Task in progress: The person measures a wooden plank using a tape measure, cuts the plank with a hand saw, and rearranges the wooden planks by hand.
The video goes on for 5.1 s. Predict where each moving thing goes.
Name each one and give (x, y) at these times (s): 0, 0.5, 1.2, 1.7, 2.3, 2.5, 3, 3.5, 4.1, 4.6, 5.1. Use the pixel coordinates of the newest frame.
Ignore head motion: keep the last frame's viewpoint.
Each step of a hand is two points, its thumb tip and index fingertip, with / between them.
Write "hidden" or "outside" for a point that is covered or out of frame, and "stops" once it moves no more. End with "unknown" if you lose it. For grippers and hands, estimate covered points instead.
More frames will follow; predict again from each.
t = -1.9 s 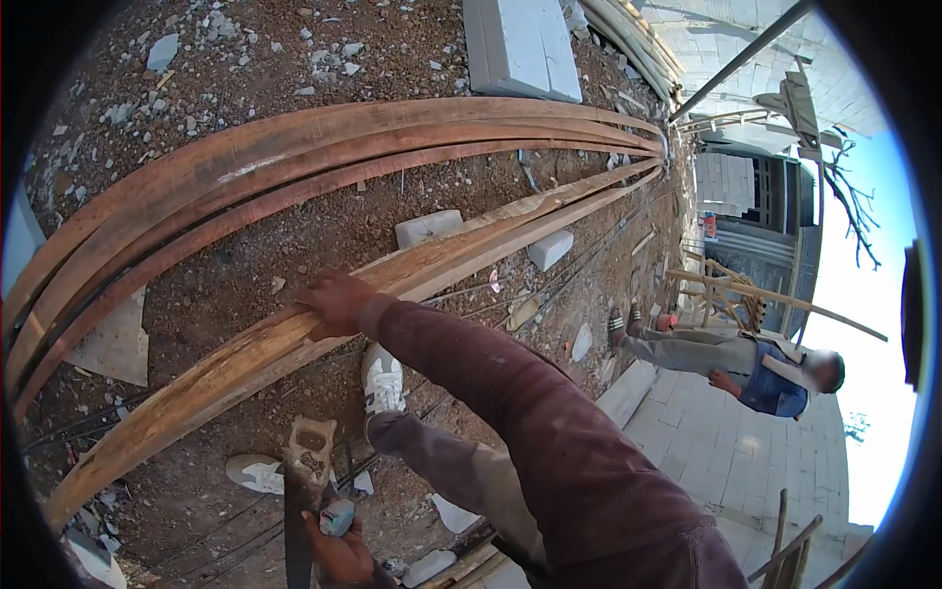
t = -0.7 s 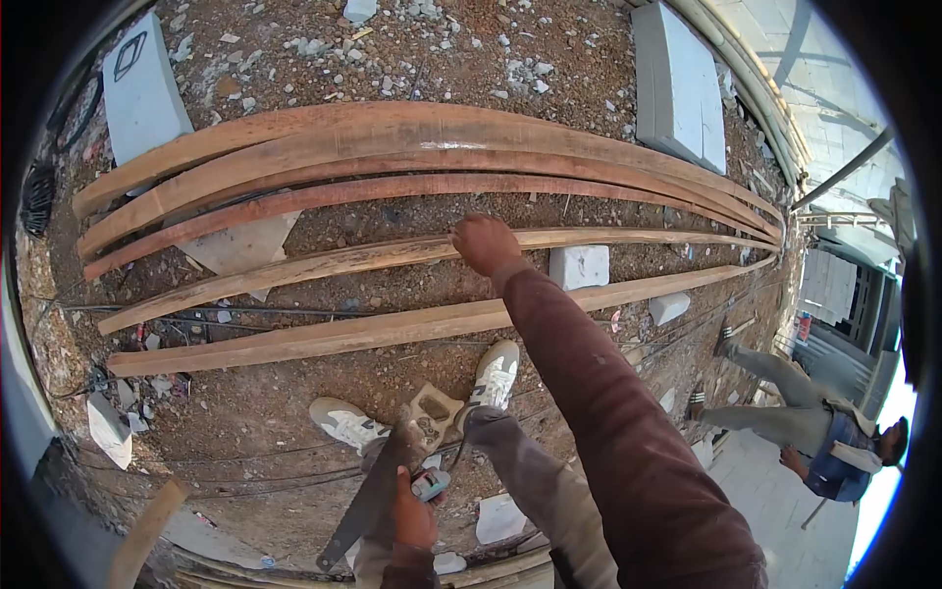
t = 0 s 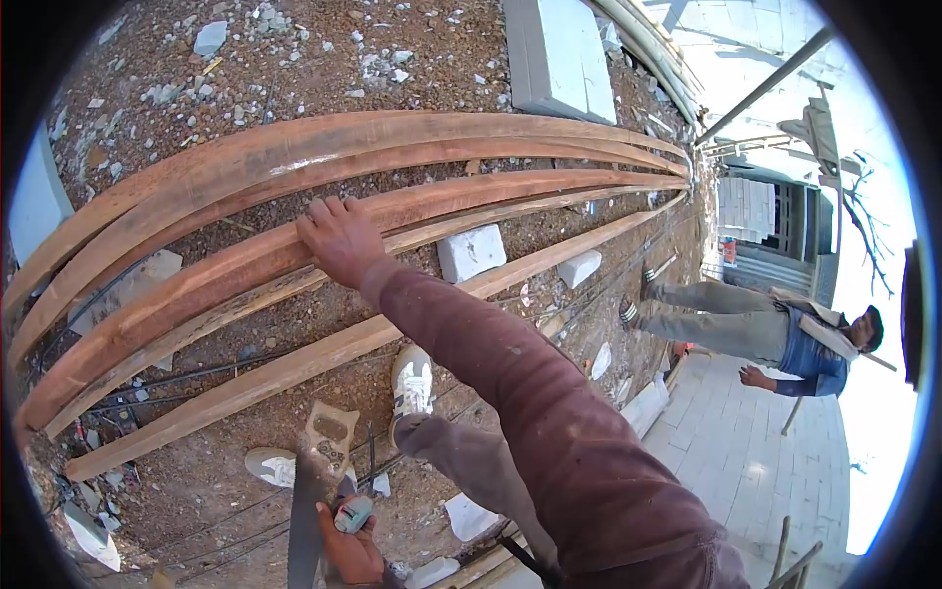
hand saw with wooden handle: (313, 493) (343, 515) (341, 505) (359, 512) (350, 523) (356, 527) (342, 527) (296, 561) outside outside (294, 575)
teal tape measure with yellow tape: (353, 512) (390, 513) (384, 515) (396, 514) (399, 520) (402, 519) (386, 513) (347, 585) outside outside outside
reddish wooden plank: (386, 209) (349, 337) (395, 261) (432, 319) (345, 344) (289, 341) (208, 261) stops
left hand: (314, 507)/(339, 498) (354, 505)/(376, 499) (347, 510)/(367, 501) (362, 508)/(379, 502) (366, 510)/(388, 506) (371, 509)/(387, 502) (349, 509)/(379, 501) (314, 566)/(337, 564) outside/(351, 578) (306, 579)/(334, 551) (335, 560)/(360, 533)
right hand: (315, 249)/(308, 229) (353, 344)/(340, 319) (330, 291)/(324, 273) (360, 363)/(350, 341) (352, 342)/(344, 324) (341, 319)/(330, 295) (354, 376)/(352, 354) (400, 553)/(367, 532) outside outside/(356, 581) (407, 575)/(410, 583)

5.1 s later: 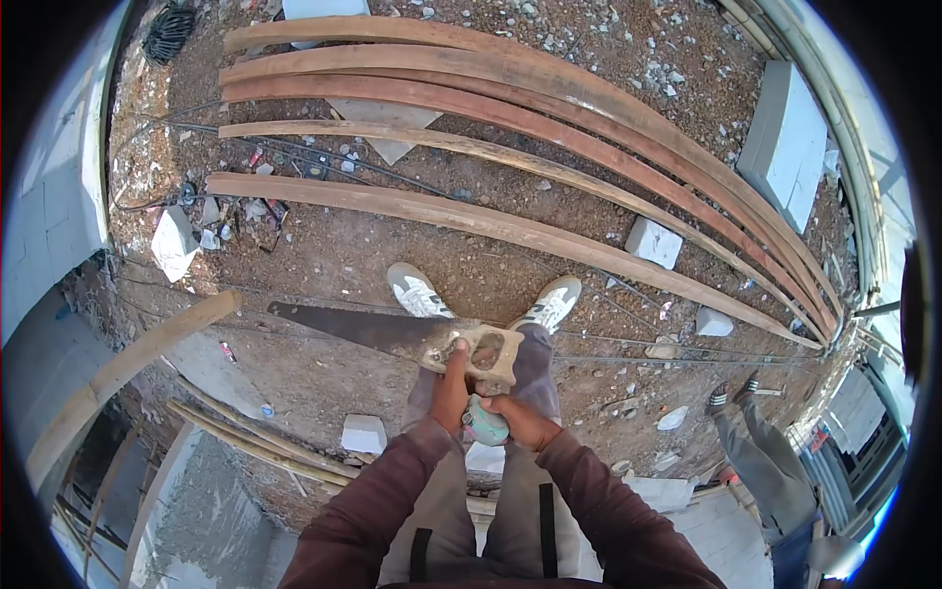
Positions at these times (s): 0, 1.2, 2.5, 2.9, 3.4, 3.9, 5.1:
hand saw with wooden handle: (405, 336) (344, 295) (362, 453) (300, 440) (353, 495) (517, 538) (702, 512)
teal tape measure with yellow tape: (487, 423) (667, 441) (358, 215) (582, 309) (757, 407) (800, 429) (824, 391)
left hand: (455, 341)/(480, 343) (374, 291)/(402, 298) (359, 445)/(381, 439) (337, 444)/(359, 447) (381, 490)/(391, 488) (532, 532)/(526, 532) (705, 506)/(693, 502)
right hand: (485, 395)/(470, 411) (673, 428)/(678, 430) (350, 219)/(365, 216) (574, 309)/(588, 302) (756, 410)/(758, 402) (801, 431)/(803, 420) (824, 394)/(824, 386)

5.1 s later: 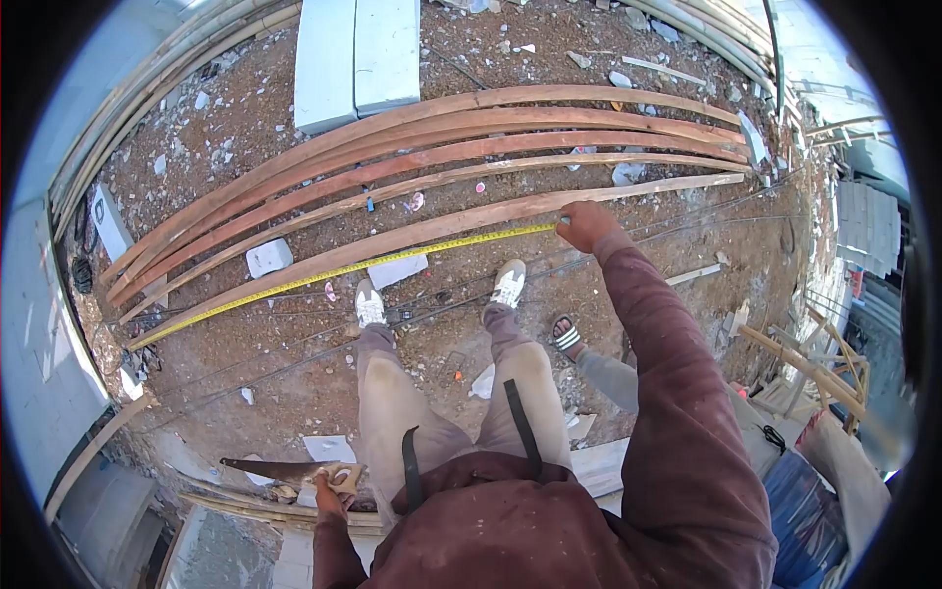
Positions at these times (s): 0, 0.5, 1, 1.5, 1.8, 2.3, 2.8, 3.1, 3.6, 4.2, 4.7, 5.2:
hand saw with wooden handle: (291, 473) (365, 483) (377, 416) (476, 323) (494, 286) (493, 275) stops
teal tape measure with yellow tape: (567, 222) (566, 212) (559, 212) (542, 208) (532, 204) (528, 205) (528, 207) (527, 207) (528, 207) (528, 206) (528, 206) (525, 195)
left hand: (320, 471)/(338, 471) (398, 476)/(411, 473) (427, 443)/(424, 453) (453, 361)/(437, 360) (465, 309)/(457, 308) (487, 240)/(480, 233) (482, 215)/(480, 209) (474, 215)/(471, 208) (489, 218)/(482, 207) (491, 217)/(482, 208) (490, 218)/(482, 207) (490, 215)/(474, 191)
right hand: (560, 228)/(564, 214) (561, 216)/(563, 205) (555, 217)/(558, 206) (538, 212)/(541, 204) (529, 207)/(530, 200) (524, 206)/(527, 199) (523, 206)/(528, 200) (524, 207)/(529, 199) (523, 207)/(530, 200) (523, 207)/(528, 199) (523, 206)/(528, 199) (519, 196)/(528, 192)

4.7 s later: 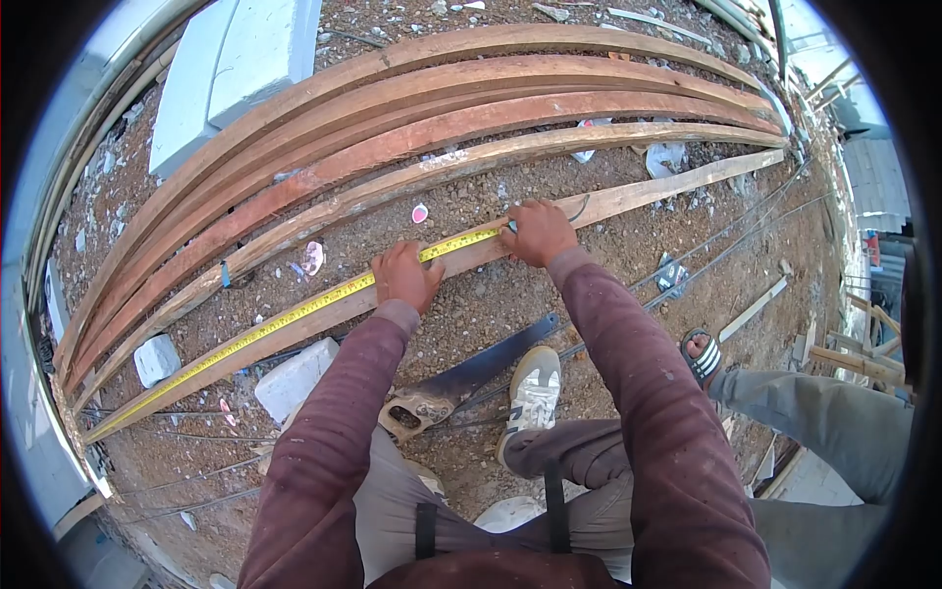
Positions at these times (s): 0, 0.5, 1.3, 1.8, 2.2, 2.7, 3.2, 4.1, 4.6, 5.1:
hand saw with wooden handle: (465, 378) (465, 378) (465, 378) (465, 378) (465, 378) (463, 381) (522, 382) (468, 351) (460, 334) (463, 340)
teal tape measure with yellow tape: (511, 227) (502, 202) (508, 201) (453, 447) (466, 452) stops
left hand: (440, 267)/(423, 247) (438, 260)/(385, 211) (437, 259)/(387, 216) (439, 265)/(409, 249) (437, 265)/(410, 245) (436, 262)/(410, 251) (434, 260)/(409, 250) (429, 276)/(426, 272) (427, 275)/(424, 273) (431, 274)/(416, 265)
right hand: (503, 232)/(512, 217) (488, 208)/(508, 201) (466, 202)/(511, 206) (432, 453)/(445, 429) (415, 427)/(430, 434) (413, 427)/(422, 435) (488, 480)/(493, 467) (488, 423)/(489, 416) (481, 409)/(484, 404) (479, 406)/(485, 410)

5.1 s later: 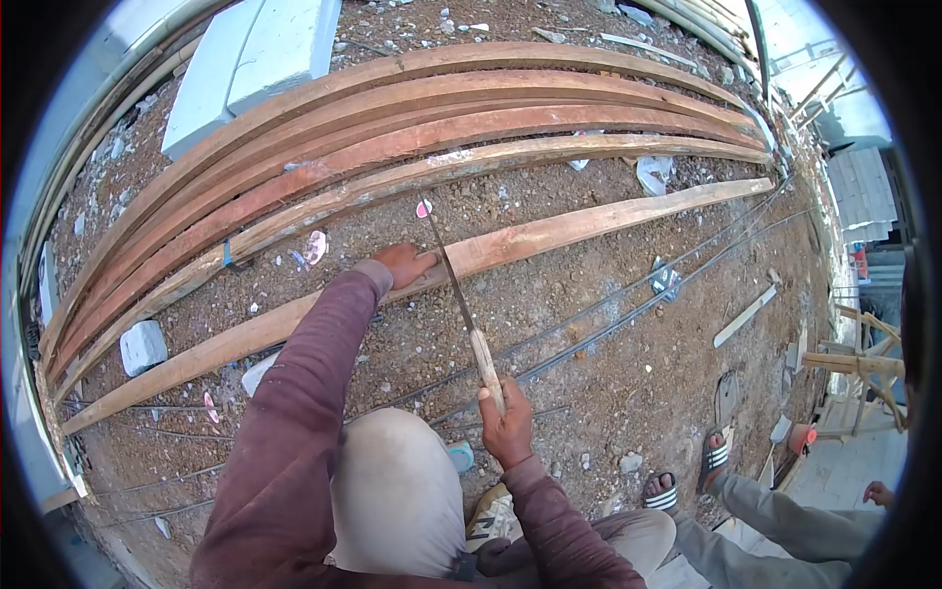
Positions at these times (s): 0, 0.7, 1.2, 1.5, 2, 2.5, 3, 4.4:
hand saw with wooden handle: (468, 320) (471, 315) (469, 323) (464, 322) (566, 366) (547, 373) (547, 373) (569, 367)
smooth light brown plank: (324, 302) (324, 302) (324, 302) (324, 302) (324, 302) (343, 300) (337, 278) (344, 295)
small oblong white block: (259, 375) (259, 375) (259, 375) (259, 375) (259, 375) (293, 369) (395, 326) (399, 317)
left hand: (434, 264)/(418, 260) (433, 250)/(414, 266) (435, 255)/(413, 271) (434, 250)/(413, 268) (349, 324)/(318, 298) (293, 406)/(266, 359) (430, 342)/(377, 336) (399, 274)/(380, 245)
right hand: (484, 389)/(489, 395) (491, 393)/(491, 385) (491, 409)/(495, 410) (485, 401)/(490, 403) (521, 450)/(539, 434) (487, 267)/(474, 232) (494, 249)/(481, 205) (539, 451)/(551, 446)

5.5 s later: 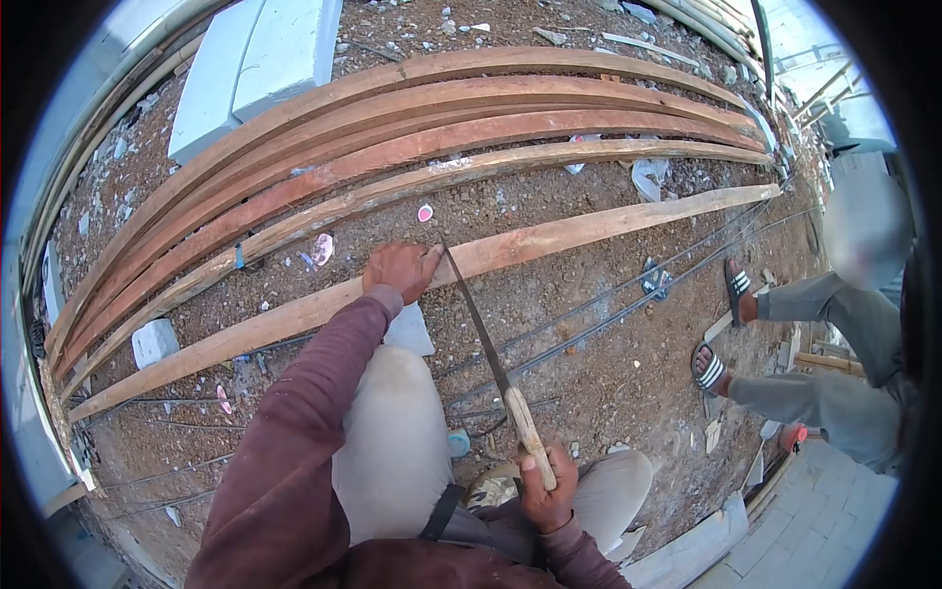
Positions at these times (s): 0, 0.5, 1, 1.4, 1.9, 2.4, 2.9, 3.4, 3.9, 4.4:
hand saw with wooden handle: (496, 368) (497, 369) (491, 363) (497, 397) (481, 361) (469, 337) (483, 376) (496, 411) (484, 375) (485, 383)
smooth light brown plank: (353, 294) (353, 294) (356, 305) (357, 320) stops
left hand: (439, 250)/(419, 266) (433, 253)/(419, 266) (440, 306)/(426, 269) (440, 298)/(428, 284) (436, 289)/(425, 288) (434, 289)/(428, 283) (433, 289)/(427, 285) (433, 291)/(426, 285) (436, 290)/(428, 285) (433, 291)/(420, 282)
right hand: (524, 455)/(528, 461) (518, 447)/(529, 459) (511, 445)/(524, 458) (514, 480)/(523, 489) (496, 446)/(507, 460) (487, 432)/(495, 437) (498, 465)/(509, 471) (500, 484)/(510, 486) (504, 460)/(517, 424) (503, 465)/(513, 437)

